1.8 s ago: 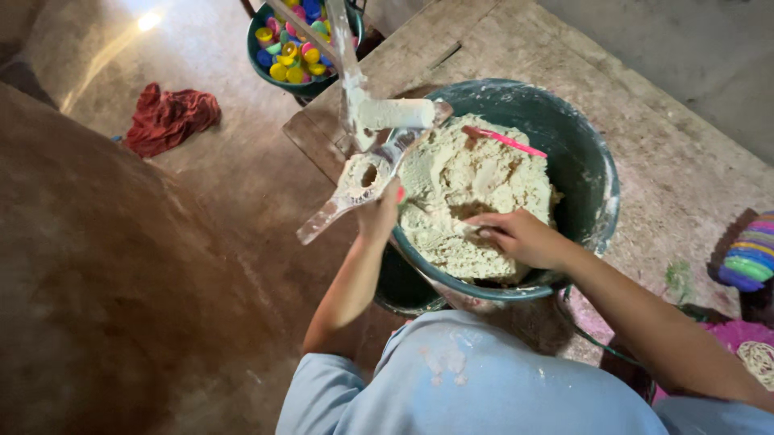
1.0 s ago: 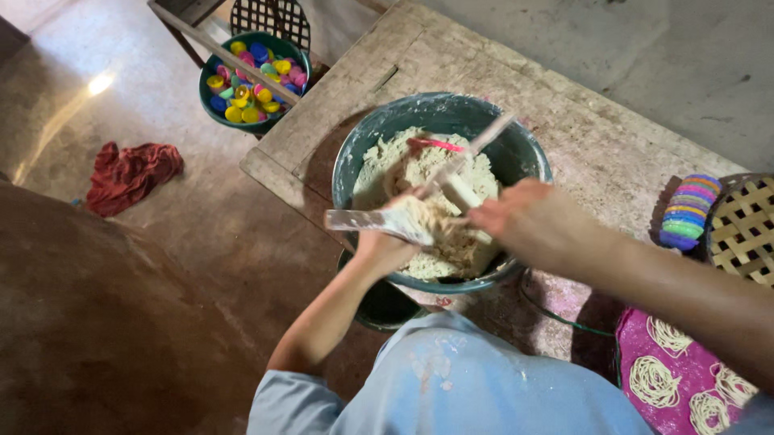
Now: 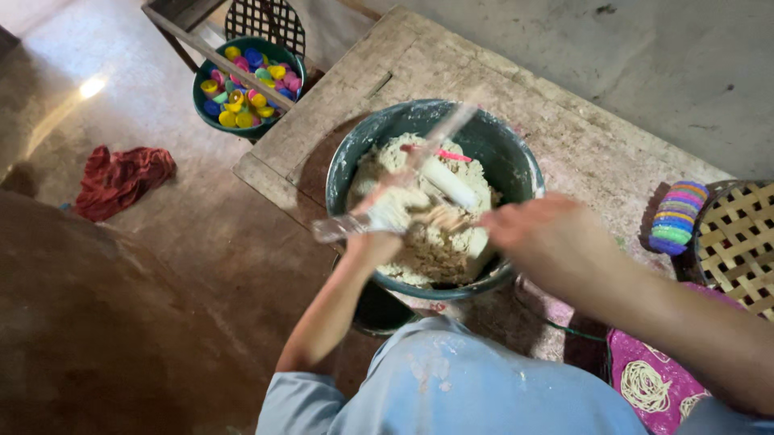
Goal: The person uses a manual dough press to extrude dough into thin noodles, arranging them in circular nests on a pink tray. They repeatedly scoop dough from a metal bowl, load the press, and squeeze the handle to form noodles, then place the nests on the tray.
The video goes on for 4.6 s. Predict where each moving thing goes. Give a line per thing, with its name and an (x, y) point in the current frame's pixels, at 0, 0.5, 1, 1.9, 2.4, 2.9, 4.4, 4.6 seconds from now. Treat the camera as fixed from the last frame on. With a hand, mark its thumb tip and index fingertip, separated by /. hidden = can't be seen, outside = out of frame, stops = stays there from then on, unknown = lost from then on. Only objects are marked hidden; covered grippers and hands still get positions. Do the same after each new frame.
manual dough press: (402, 199) (382, 160) (402, 163) (665, 362) outside outside outside outside
metal spoon: (457, 221) (464, 221) (454, 209) (439, 248) stops
left hand: (410, 212)/(411, 183) (401, 184)/(392, 153) (408, 173)/(377, 124) (593, 368)/(606, 340) outside outside (758, 424)/outside outside
right hand: (505, 239)/(494, 223) (482, 240)/(475, 213) (475, 234)/(469, 213) outside outside outside outside outside

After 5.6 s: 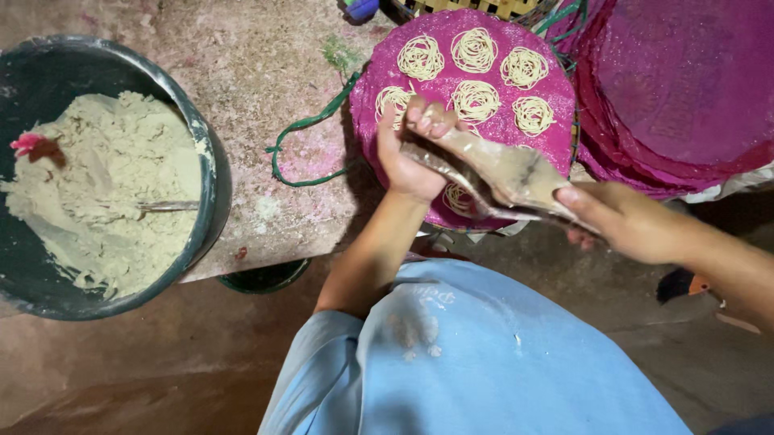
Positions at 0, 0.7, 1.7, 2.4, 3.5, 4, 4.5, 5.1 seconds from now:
manual dough press: (505, 176) (506, 147) (667, 81) (656, 88) stops
pink-lined tray with green cord handles: (466, 118) (466, 118) (466, 118) (470, 117) (442, 117) (412, 85) outside outside
left hand: (383, 99)/(409, 122) (393, 78)/(427, 90) (354, 195)/(360, 181) (205, 81)/(213, 76) (146, 90)/(168, 94) outside outside outside
right hand: (558, 192)/(562, 225) (566, 173)/(561, 197) (672, 125)/(709, 119) (577, 223)/(569, 217) unknown

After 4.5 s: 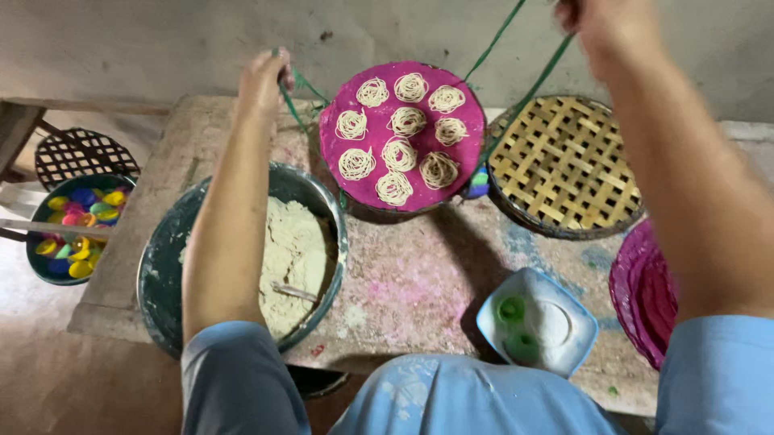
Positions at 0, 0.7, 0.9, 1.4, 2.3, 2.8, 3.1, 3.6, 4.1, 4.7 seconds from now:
pink-lined tray with green cord handles: (402, 138) (381, 172) stops
small green cup: hidden hidden hidden hidden hidden (433, 181) (415, 225) stops
small orange cup: hidden hidden hidden hidden hidden (436, 171) (391, 158) (321, 137) (342, 121) (355, 119)
small purple cup: hidden hidden hidden hidden hidden (448, 170) (415, 219) (333, 138) (359, 114) (419, 120)
left hand: (297, 12)/(304, 31) (261, 104)/(263, 118) (257, 130)/(225, 121) (405, 268)/(406, 244) (393, 282)/(388, 265) (381, 228)/(342, 224) (384, 246)/(353, 229) (387, 263)/(368, 239) (391, 267)/(374, 241) (395, 271)/(378, 244)
right hand: outside (606, 120)/(596, 117) (602, 202)/(606, 183) (463, 135)/(465, 118) (449, 155)/(465, 144) (431, 183)/(432, 160) (412, 230)/(402, 199) (319, 150)/(311, 116) (340, 124)/(346, 96) (359, 123)/(371, 89)

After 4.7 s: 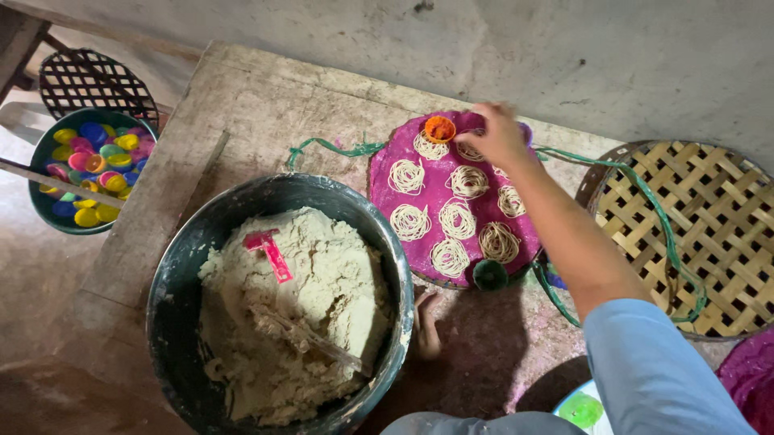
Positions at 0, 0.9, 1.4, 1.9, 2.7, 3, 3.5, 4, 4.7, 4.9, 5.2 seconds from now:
small orange cup: (439, 129) (385, 149) (379, 166) stops
round woven bamboo tray: (689, 236) (689, 236) (689, 236) (690, 230) outside (608, 384) (582, 392) outside stops
left hand: (458, 342)/(444, 304) (455, 335)/(441, 298) (456, 337)/(442, 300) (459, 338)/(450, 305) (549, 420)/(552, 387) (523, 397)/(522, 363) (504, 405)/(505, 378) outside outside outside outside
right hand: (444, 136)/(470, 93) (375, 169)/(374, 126) (492, 171)/(508, 141) outside outside outside outside outside outside outside outside

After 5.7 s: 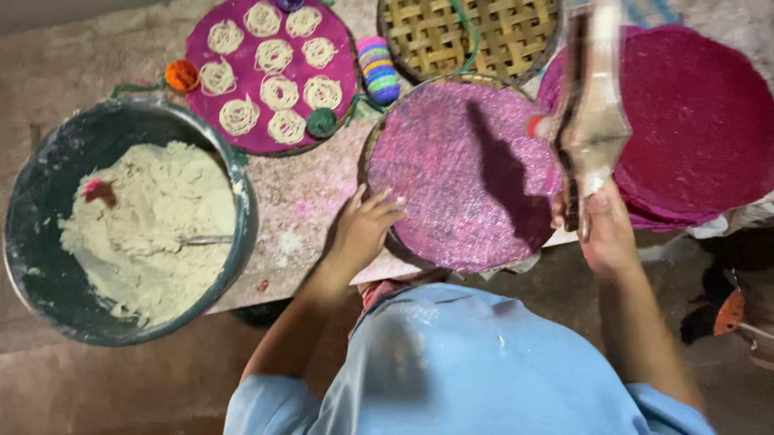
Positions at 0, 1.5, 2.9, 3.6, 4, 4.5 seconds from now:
manual dough press: (590, 123) (435, 180) (283, 348) (76, 274) outside (120, 236)
metal spoon: (203, 239) (203, 239) (203, 239) (180, 224) (168, 215) (117, 232)
round pink mesh sheet: (466, 175) (452, 160) stops
left hand: (387, 228)/(402, 215) (346, 130)/(359, 151) (320, 301)/(326, 293) (122, 307)/(129, 285) (24, 302)/outside (131, 238)/(89, 222)
right hand: (606, 194)/(575, 175) (476, 182)/(494, 201) (356, 333)/(342, 263) (63, 174)/outside (219, 223)/(199, 200) (136, 223)/(159, 218)

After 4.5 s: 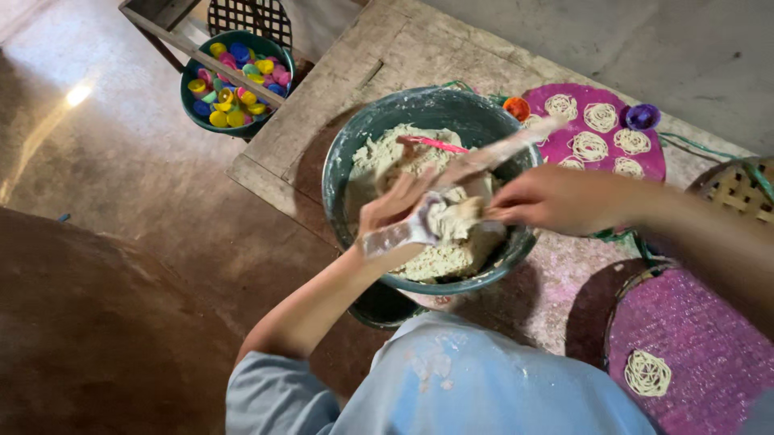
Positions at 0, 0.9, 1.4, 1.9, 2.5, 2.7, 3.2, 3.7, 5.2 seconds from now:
manual dough press: (435, 205) (409, 159) (457, 205) (432, 206) (392, 176) (369, 163) (626, 288) (730, 372) (725, 329)
metal spoon: (476, 217) (485, 191) (489, 216) (480, 233) (429, 198) (438, 224) (435, 239) stops
left hand: (434, 211)/(432, 182) (427, 186)/(418, 147) (451, 218)/(439, 162) (443, 238)/(444, 194) (408, 198)/(390, 157) (386, 188)/(367, 154) (554, 320)/(565, 301) (700, 400)/(726, 383) (665, 220)/(687, 228)
right hand: (497, 224)/(498, 228) (506, 229)/(497, 203) (523, 232)/(517, 220) (560, 247)/(541, 228) (478, 234)/(467, 206) (484, 255)/(470, 227) outside/(695, 208) outside outside/(734, 415)

